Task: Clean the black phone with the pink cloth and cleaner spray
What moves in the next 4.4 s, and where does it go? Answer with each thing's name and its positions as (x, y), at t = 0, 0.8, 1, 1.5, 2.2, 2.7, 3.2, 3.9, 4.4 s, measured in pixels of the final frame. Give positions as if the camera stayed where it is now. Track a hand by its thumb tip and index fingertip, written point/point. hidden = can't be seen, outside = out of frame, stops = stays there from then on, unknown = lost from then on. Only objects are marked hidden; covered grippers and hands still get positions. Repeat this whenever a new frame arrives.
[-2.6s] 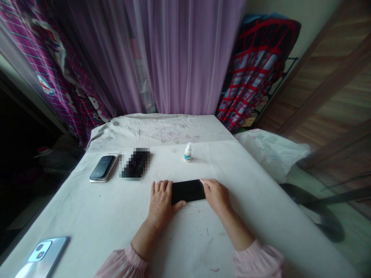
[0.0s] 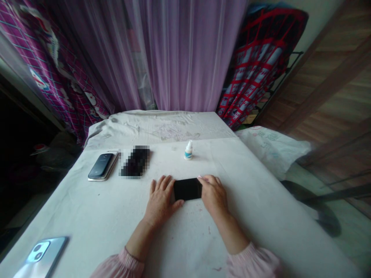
black phone: (192, 188) (193, 180) stops
pink cloth: (200, 178) (180, 175) (199, 171) (188, 173) (197, 171) (185, 179) (187, 185) (190, 186) (207, 180)
left hand: (181, 200)/(176, 180) (179, 191)/(175, 174) stops
right hand: (203, 182)/(196, 179) (182, 178)/(177, 175) (201, 173)/(195, 170) (191, 175)/(186, 172) (200, 175)/(193, 172) (187, 182)/(181, 179) (190, 187)/(183, 183) (197, 188)/(188, 187) (212, 179)/(205, 181)

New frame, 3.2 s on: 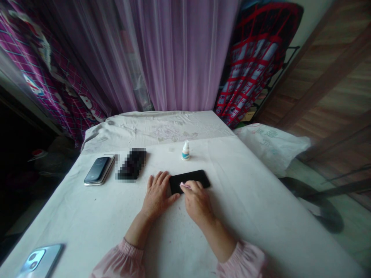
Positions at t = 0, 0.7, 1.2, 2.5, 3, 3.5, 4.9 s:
pink cloth: (184, 186) (188, 187) (205, 180) hidden (173, 185) (174, 186) (186, 184)
right hand: (188, 188)/(181, 185) (195, 189)/(186, 188) (210, 180)/(203, 182) (176, 178)/(169, 178) (175, 186)/(168, 186) (178, 185)/(170, 187) (189, 182)/(182, 185)

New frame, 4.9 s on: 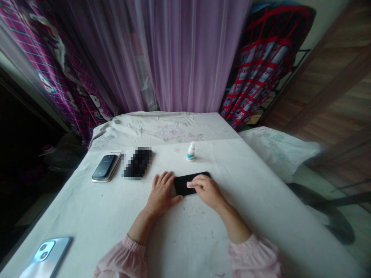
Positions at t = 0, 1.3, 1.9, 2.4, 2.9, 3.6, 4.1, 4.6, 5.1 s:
black phone: (193, 184) (193, 184) (193, 185) (192, 186) (193, 187) stops
pink cloth: (190, 185) (195, 176) (202, 176) (207, 185) (210, 192) (206, 181) (203, 178) hidden hidden
left hand: (180, 196)/(177, 177) (183, 196)/(176, 177) (181, 197)/(177, 177) (180, 196)/(176, 176) (197, 197)/(192, 177) (196, 207)/(195, 191) (204, 213)/(197, 192) stops
right hand: (193, 183)/(187, 186) (202, 180)/(193, 176) (207, 179)/(199, 177) (212, 185)/(204, 187) (211, 191)/(205, 192) (208, 182)/(201, 182) (205, 177)/(198, 180) (181, 177)/(177, 181) (189, 177)/(186, 180)

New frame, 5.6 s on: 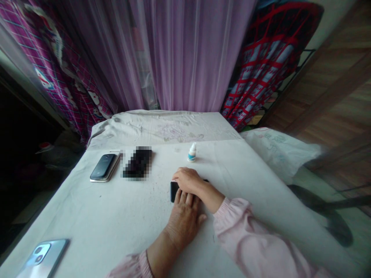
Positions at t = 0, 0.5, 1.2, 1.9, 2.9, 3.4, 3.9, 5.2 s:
pink cloth: hidden hidden (217, 178) (221, 183) (197, 171) hidden hidden hidden
left hand: (207, 215)/(201, 193) (207, 213)/(202, 193) (195, 201)/(198, 190) (192, 209)/(185, 189) (205, 217)/(196, 192) stops
right hand: (176, 179)/(173, 181) (177, 179)/(175, 182) (216, 179)/(211, 180) (216, 177)/(212, 174) (196, 169)/(193, 171) (184, 170)/(181, 173) (190, 171)/(188, 173) (191, 171)/(189, 173)

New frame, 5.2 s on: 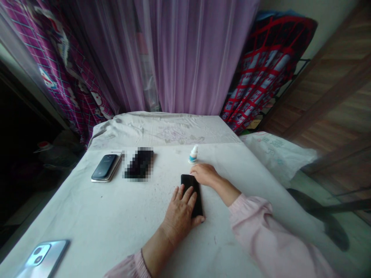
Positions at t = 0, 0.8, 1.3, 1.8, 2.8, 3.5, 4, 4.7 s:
pink cloth: hidden (198, 175) (209, 179) (210, 181) (212, 181) (205, 182) stops
left hand: (205, 219)/(196, 194) (207, 217)/(196, 192) (208, 207)/(195, 187) (195, 210)/(195, 185) (196, 210)/(199, 199) (203, 212)/(202, 199) stops
right hand: (192, 172)/(190, 175) (197, 174)/(194, 175) (210, 178)/(204, 176) (212, 179)/(206, 178) (212, 181)/(208, 184) (180, 182)/(176, 184) (201, 180)/(197, 183) (178, 182)/(175, 184)

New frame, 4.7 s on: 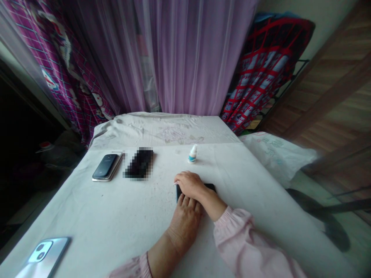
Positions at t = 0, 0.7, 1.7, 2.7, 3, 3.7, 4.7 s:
black phone: (197, 195) (198, 195) (198, 195) (187, 186) (191, 192) (193, 193) (194, 194)
pink cloth: (202, 182) (205, 182) (218, 185) (229, 191) (221, 185) (191, 168) (181, 171)
left hand: (200, 211)/(202, 199) (202, 212)/(200, 198) (200, 211)/(200, 197) (189, 198)/(183, 181) (194, 214)/(189, 193) (204, 215)/(197, 191) (205, 216)/(198, 192)
right hand: (178, 181)/(175, 183) (206, 181)/(202, 184) (218, 183)/(212, 185) (227, 184)/(223, 179) (217, 177)/(212, 177) (192, 169)/(189, 171) (182, 170)/(179, 173)

